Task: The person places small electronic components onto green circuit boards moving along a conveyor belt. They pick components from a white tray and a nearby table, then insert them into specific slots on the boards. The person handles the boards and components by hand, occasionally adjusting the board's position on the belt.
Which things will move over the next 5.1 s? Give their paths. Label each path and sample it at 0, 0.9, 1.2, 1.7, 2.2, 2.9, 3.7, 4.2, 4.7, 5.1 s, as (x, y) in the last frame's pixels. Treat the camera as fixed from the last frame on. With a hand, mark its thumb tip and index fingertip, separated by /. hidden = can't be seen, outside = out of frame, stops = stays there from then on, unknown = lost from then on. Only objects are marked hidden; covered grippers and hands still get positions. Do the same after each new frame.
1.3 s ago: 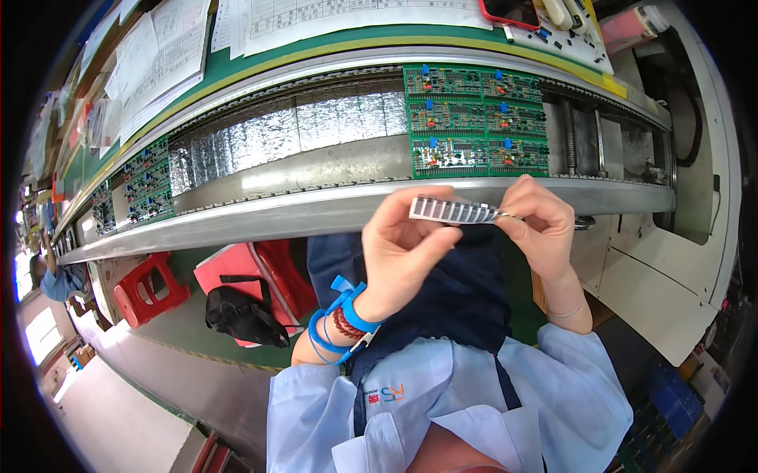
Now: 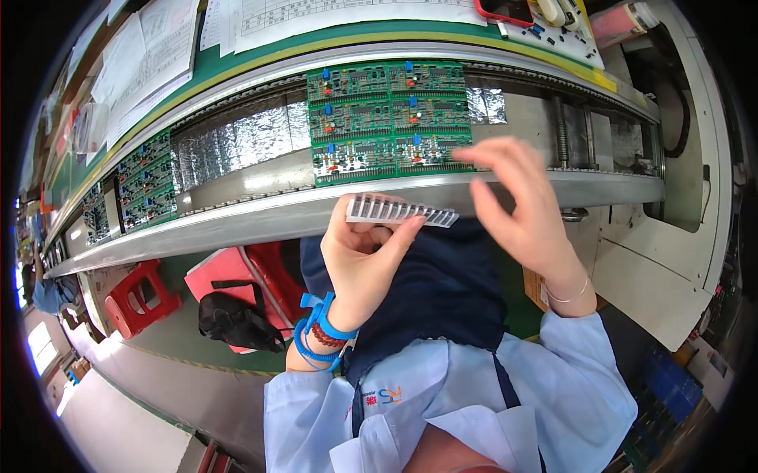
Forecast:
green circuit board panel: (390, 119) (511, 122) stops
small barcode sticker: hidden (473, 143) (474, 142) (496, 144) stops
left hand: (414, 220)/(387, 202) (411, 216)/(388, 201) (409, 215)/(386, 200) (408, 216)/(387, 202) (405, 219)/(387, 202) (402, 209)/(395, 188) (409, 213)/(397, 193) (411, 217)/(404, 205) (410, 221)/(399, 198) (408, 222)/(400, 200)
right hand: (478, 187)/(469, 157) (484, 143)/(495, 128) (483, 145)/(493, 123) (493, 105)/(507, 91) (503, 84)/(512, 77) (461, 200)/(456, 175) (480, 171)/(484, 162) (484, 144)/(494, 126) (490, 105)/(505, 91) (505, 85)/(516, 78)

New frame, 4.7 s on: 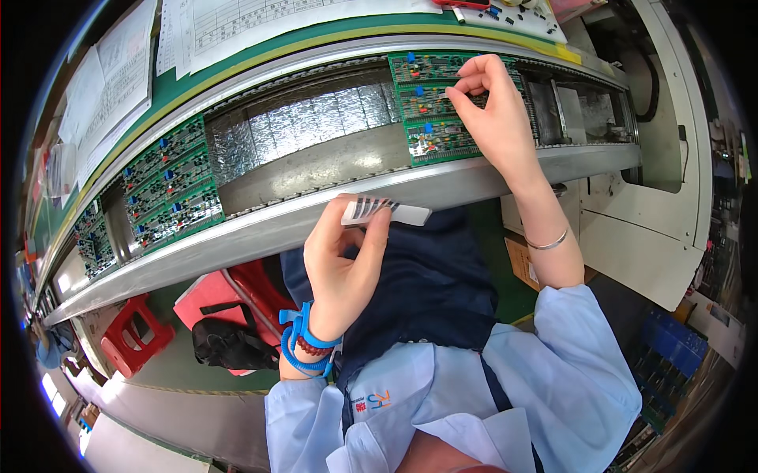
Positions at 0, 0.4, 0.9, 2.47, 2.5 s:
white barcode label strip: (385, 213) (386, 214) (385, 218) (354, 228) (354, 229)
green circuit board panel: (461, 104) (461, 104) (461, 104) (399, 111) (399, 111)
left hand: (384, 217)/(370, 196) (382, 218)/(371, 197) (382, 222)/(377, 207) (333, 223)/(322, 178) (333, 223)/(323, 178)
right hand: (450, 93)/(464, 77) (463, 71)/(474, 63) (463, 60)/(477, 54) (498, 147)/(497, 139) (499, 146)/(498, 138)

